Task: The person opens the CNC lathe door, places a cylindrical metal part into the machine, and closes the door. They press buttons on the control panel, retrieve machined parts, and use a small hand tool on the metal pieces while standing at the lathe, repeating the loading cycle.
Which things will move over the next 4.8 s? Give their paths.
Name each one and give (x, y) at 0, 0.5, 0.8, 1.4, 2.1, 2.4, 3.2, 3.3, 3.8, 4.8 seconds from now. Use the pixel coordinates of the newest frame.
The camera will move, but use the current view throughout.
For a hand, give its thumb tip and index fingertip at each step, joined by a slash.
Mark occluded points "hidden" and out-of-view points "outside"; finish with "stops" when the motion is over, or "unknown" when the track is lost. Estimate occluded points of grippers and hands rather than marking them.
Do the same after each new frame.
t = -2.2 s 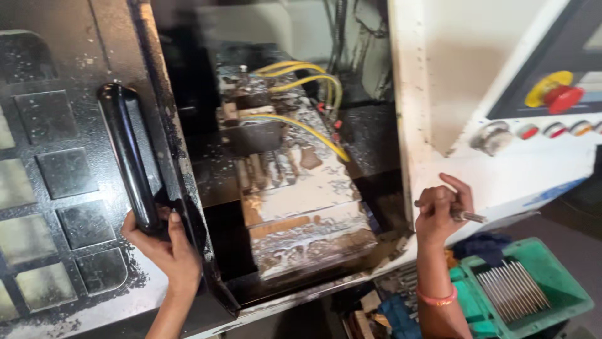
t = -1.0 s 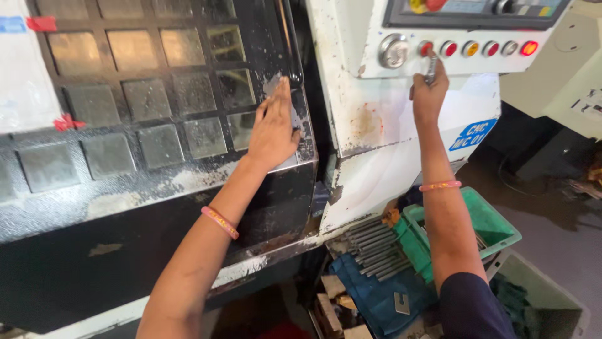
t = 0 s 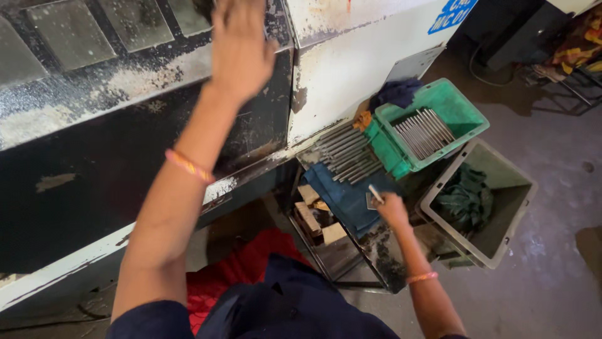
cylindrical steel rod: (379, 198) (375, 199) (367, 190) (227, 184) (214, 192) (213, 189) (227, 206) (228, 205) (234, 212) (223, 199)
small flat slotted metal gauge: (373, 202) (314, 200) (279, 198) (211, 196) (194, 201) (194, 198) (193, 205) (192, 206) (197, 208) (195, 203)
left hand: (283, 55)/outside (212, 241)/(199, 220) (122, 309)/(105, 302) (203, 187)/(224, 177) (190, 166)/(209, 172) (193, 164)/(209, 171) (197, 168)/(210, 180) (197, 169)/(210, 181) (203, 173)/(212, 184) (190, 164)/(215, 174)
right hand: (369, 196)/(373, 191) (366, 200)/(373, 194) (356, 194)/(363, 192) (218, 198)/(220, 193) (214, 193)/(207, 193) (214, 192)/(213, 189) (211, 193)/(222, 211) (212, 193)/(224, 211) (214, 195)/(236, 214) (209, 188)/(231, 204)

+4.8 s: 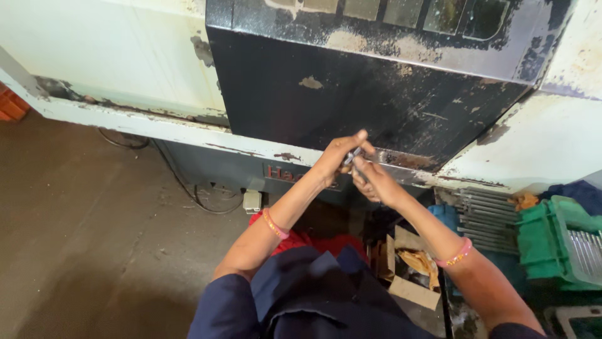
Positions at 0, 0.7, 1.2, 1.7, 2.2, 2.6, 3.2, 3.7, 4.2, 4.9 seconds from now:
cylindrical steel rod: (361, 173) (368, 193) (386, 184) (421, 199) (440, 196) (469, 224) (412, 191) (369, 165) (367, 170) (363, 190)
small flat slotted metal gauge: (350, 157) hidden hidden hidden hidden (340, 160) (345, 141) (351, 151) (358, 160) (351, 173)
left hand: (360, 134)/(368, 153) (366, 146)/(365, 160) (393, 153)/(389, 165) (433, 172)/(425, 178) (409, 167)/(411, 160) (330, 132)/(353, 161) (330, 110)/(366, 126) (336, 130)/(364, 145) (344, 138)/(369, 150) (343, 153)/(362, 166)
right hand: (360, 158)/(363, 182) (361, 163)/(360, 177) (384, 169)/(383, 187) (422, 186)/(418, 204) (453, 193)/(445, 208) (462, 220)/(472, 220) (411, 194)/(410, 185) (373, 174)/(366, 160) (370, 173)/(368, 185) (364, 183)/(371, 207)

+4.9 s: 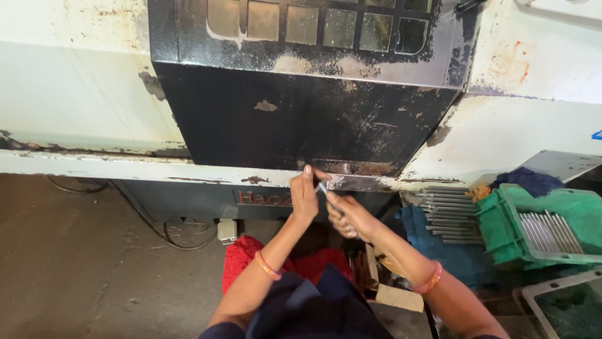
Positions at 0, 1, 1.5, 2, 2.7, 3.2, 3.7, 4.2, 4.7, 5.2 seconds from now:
cylindrical steel rod: (332, 202) (320, 242) (301, 239) (288, 220) (311, 223) (318, 230) (353, 201) (352, 205) (351, 209) (316, 171)
small flat slotted metal gauge: (318, 186) hidden hidden hidden hidden hidden (272, 212) (281, 212) (284, 168) (299, 161)
left hand: (307, 168)/(327, 179) (298, 212)/(298, 216) (277, 209)/(279, 216) (280, 208)/(280, 211) (305, 204)/(305, 209) (308, 206)/(313, 213) (263, 197)/(281, 211) (266, 193)/(292, 205) (264, 150)/(298, 157) (284, 141)/(310, 150)
right hand: (331, 195)/(342, 217) (305, 226)/(304, 231) (283, 223)/(284, 231) (279, 218)/(280, 225) (306, 212)/(305, 225) (316, 211)/(319, 230) (344, 191)/(347, 199) (372, 209)/(368, 204) (346, 203)/(338, 188) (317, 177)/(312, 159)

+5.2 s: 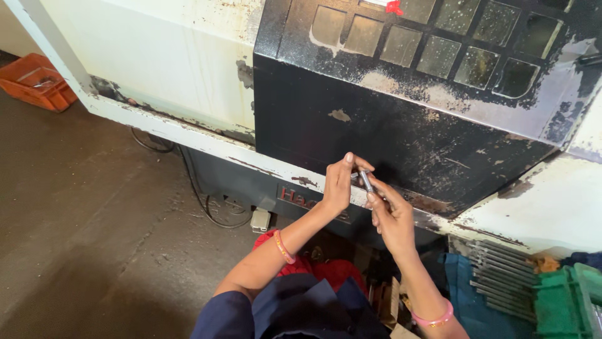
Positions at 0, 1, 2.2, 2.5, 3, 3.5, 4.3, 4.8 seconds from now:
cylindrical steel rod: (371, 190) (368, 190) (361, 219) (375, 217) (427, 207) (369, 240) (341, 264) (431, 163)
small flat slotted metal gauge: (357, 176) (363, 181) hidden hidden hidden hidden (329, 258) (335, 194)
left hand: (348, 154)/(370, 169) (354, 156)/(371, 170) (358, 191)/(361, 199) (373, 191)/(376, 201) (283, 191)/(299, 210) (294, 217)/(306, 225) (330, 245)/(336, 251) (346, 191)/(353, 185)
right hand: (370, 197)/(369, 177) (362, 194)/(366, 196) (359, 208)/(362, 229) (376, 209)/(372, 230) (438, 220)/(442, 222) (367, 246)/(374, 247) (339, 271)/(344, 269) (422, 166)/(423, 154)

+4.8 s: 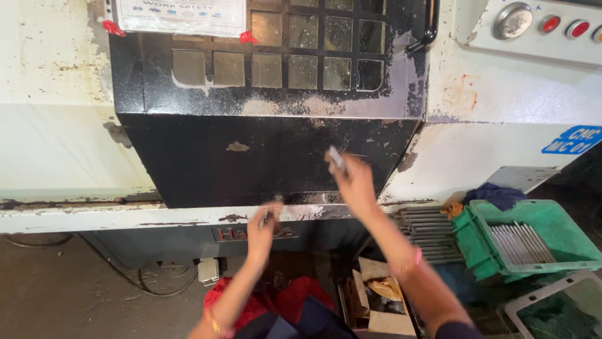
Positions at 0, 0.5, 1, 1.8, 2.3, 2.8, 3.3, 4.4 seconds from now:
cylindrical steel rod: (339, 161) (327, 64) (328, 67) stops
small flat slotted metal gauge: (267, 219) (280, 86) (283, 64) stops
left hand: (276, 213)/(281, 204) (273, 90)/(285, 70) (277, 66)/(282, 33) (286, 65)/(285, 34) stops
right hand: (333, 166)/(329, 156) (339, 66)/(333, 33) (339, 74)/(337, 36) (345, 75)/(341, 39) stops

